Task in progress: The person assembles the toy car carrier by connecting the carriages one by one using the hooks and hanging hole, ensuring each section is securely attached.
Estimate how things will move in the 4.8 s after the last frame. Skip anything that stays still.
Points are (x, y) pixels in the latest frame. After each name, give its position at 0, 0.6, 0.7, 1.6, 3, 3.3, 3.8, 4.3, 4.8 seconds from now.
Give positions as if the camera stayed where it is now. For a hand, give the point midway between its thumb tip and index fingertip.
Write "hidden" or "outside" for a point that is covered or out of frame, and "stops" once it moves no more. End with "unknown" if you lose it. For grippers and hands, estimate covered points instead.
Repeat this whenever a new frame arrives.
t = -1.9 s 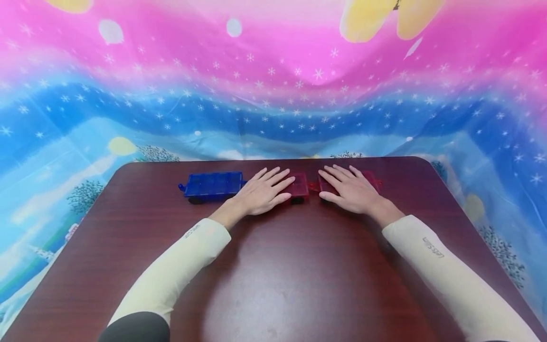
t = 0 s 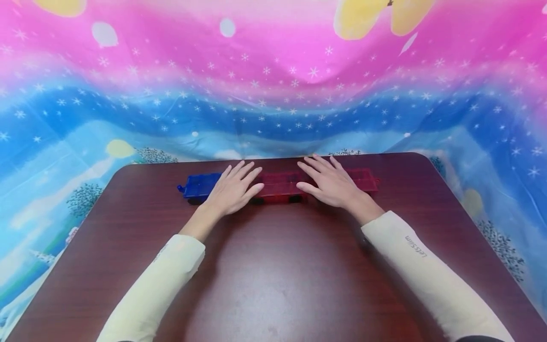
left hand: (264, 177) (249, 177) (248, 178) (231, 179) (226, 182) (227, 183) (225, 183) (221, 183) (220, 186)

